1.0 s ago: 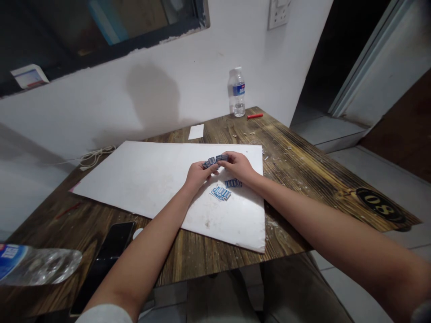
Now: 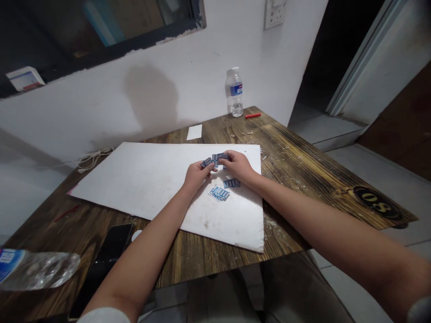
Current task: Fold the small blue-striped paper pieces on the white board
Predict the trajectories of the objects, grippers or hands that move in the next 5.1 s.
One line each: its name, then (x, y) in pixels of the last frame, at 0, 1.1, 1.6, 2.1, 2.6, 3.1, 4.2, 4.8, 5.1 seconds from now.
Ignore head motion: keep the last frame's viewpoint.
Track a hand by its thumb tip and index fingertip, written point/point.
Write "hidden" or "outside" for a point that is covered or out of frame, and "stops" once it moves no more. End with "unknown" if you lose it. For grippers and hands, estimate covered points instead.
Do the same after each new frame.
bunch of blue-striped paper pieces: (206, 162) (209, 166) (207, 162) (203, 161) (199, 160) (200, 159) (214, 166) (216, 162) (217, 161)
bunch of blue-striped paper pieces: (220, 157) (221, 160) (216, 160) (217, 165) (221, 221) (223, 226) (218, 218) stops
left hand: (216, 163)/(215, 169) (220, 166)/(220, 172) (217, 164)/(217, 170) (213, 161)/(214, 163) (209, 158)/(210, 159) (210, 158)/(210, 159) (218, 174)/(222, 169) (221, 170)/(219, 159) (219, 166)/(216, 169)
right hand: (219, 160)/(221, 161) (214, 164)/(226, 162) (214, 160)/(220, 160) (212, 164)/(219, 165) (216, 226)/(221, 219) (217, 230)/(221, 221) (214, 168)/(216, 164) (214, 162)/(220, 164) (215, 160)/(220, 162)

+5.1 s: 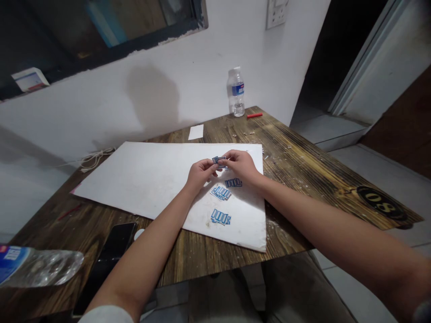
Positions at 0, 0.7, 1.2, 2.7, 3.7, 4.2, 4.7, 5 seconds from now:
bunch of blue-striped paper pieces: (219, 161) (218, 160) (217, 159) hidden (231, 180) (219, 188) (223, 185) (220, 180)
bunch of blue-striped paper pieces: (221, 217) (221, 217) (221, 217) (221, 217) (221, 217) (212, 200) hidden hidden
pile of blue-striped paper pieces: (233, 183) (233, 183) (233, 183) hidden (230, 167) hidden hidden hidden
left hand: (220, 165)/(218, 168) (219, 165)/(215, 169) (219, 165)/(215, 169) (208, 156)/(211, 162) (203, 162)/(205, 172) (208, 203)/(203, 174) (230, 207)/(217, 175) (231, 189)/(214, 164)
right hand: (217, 159)/(222, 162) (217, 159)/(224, 162) (215, 161)/(220, 161) (225, 210)/(211, 191) (227, 160)/(227, 158) (221, 169)/(214, 168) (235, 189)/(221, 171) (226, 185)/(215, 170)

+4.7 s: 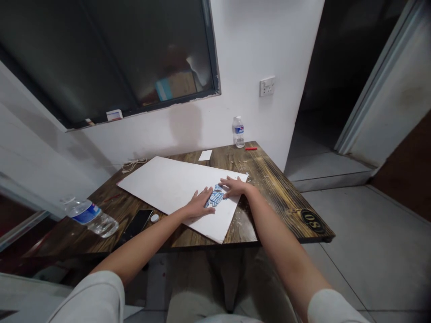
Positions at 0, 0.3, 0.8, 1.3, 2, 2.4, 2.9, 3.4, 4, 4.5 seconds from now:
bunch of blue-striped paper pieces: (216, 196) (215, 192) (211, 197) (212, 194) (211, 194) (210, 193) (211, 188) (215, 199) (214, 196) (209, 196)
left hand: (216, 210)/(213, 188) (220, 199)/(213, 180) (208, 202)/(204, 193) (211, 202)/(205, 190) (214, 199)/(209, 187) (213, 198)/(211, 192) (207, 187)/(208, 184) (202, 185)/(204, 180) (216, 199)/(217, 193) (200, 186)/(204, 181)
right hand: (224, 199)/(217, 186) (218, 195)/(213, 184) (218, 204)/(212, 187) (217, 203)/(212, 187) (215, 199)/(213, 186) (214, 195)/(210, 190) (210, 185)/(211, 184) (214, 179)/(211, 176) (225, 172)/(221, 177) (223, 174)/(222, 179)

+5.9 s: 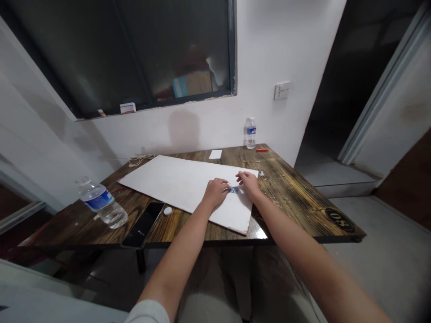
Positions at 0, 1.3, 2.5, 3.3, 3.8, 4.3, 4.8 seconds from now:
bunch of blue-striped paper pieces: (232, 189) (221, 181) (231, 192) (228, 191) (227, 191) (219, 196) (220, 195)
left hand: (229, 190)/(232, 190) (218, 178)/(216, 171) (235, 197)/(234, 188) (224, 185)/(229, 183) (214, 180)/(218, 173) (208, 180)/(210, 174) (208, 180)/(210, 174)
right hand: (239, 171)/(236, 177) (238, 169)/(236, 177) (237, 170)/(235, 177) (236, 171)/(235, 178) (228, 176)/(229, 178) (217, 208)/(210, 192) (219, 197)/(215, 197)

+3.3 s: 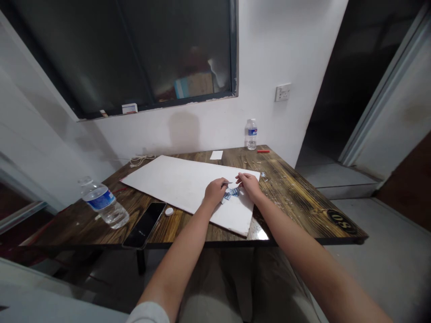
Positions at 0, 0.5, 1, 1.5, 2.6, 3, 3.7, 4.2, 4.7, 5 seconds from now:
bunch of blue-striped paper pieces: (230, 191) (229, 192) (220, 196) (221, 196) (227, 193) (221, 195) (227, 188) (227, 193) stops
left hand: (225, 186)/(230, 184) (215, 181)/(220, 173) (209, 180)/(211, 174) (210, 180)/(211, 175) (210, 179)/(212, 176) (212, 181)/(214, 177) (213, 181)/(215, 178) (213, 181)/(215, 178) (215, 182)/(217, 183) (221, 176)/(224, 181)
right hand: (237, 172)/(236, 178) (230, 177)/(230, 178) (218, 209)/(212, 192) (220, 197)/(217, 198) (224, 182)/(223, 177) (224, 203)/(219, 186) (230, 189)/(225, 183) (226, 186)/(225, 173) (234, 176)/(235, 183) (228, 177)/(227, 183)

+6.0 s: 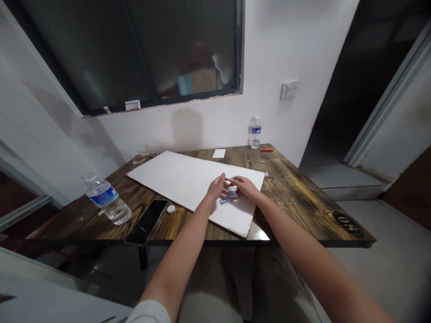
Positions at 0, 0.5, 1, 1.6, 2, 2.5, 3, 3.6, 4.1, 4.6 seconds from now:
left hand: (225, 172)/(228, 180) (214, 169)/(222, 171) (213, 170)/(221, 171) (212, 170)/(218, 172) (231, 183)/(229, 178) (228, 179)/(229, 177) (226, 177)/(224, 174) (219, 177)/(219, 174) stops
right hand: (228, 179)/(228, 182) (235, 173)/(231, 171) (236, 172)/(232, 172) (238, 170)/(233, 171) (240, 170)/(233, 171) (242, 169)/(234, 172) (230, 180)/(231, 178) (226, 196)/(221, 188) (228, 190)/(223, 182) (232, 184)/(227, 177)

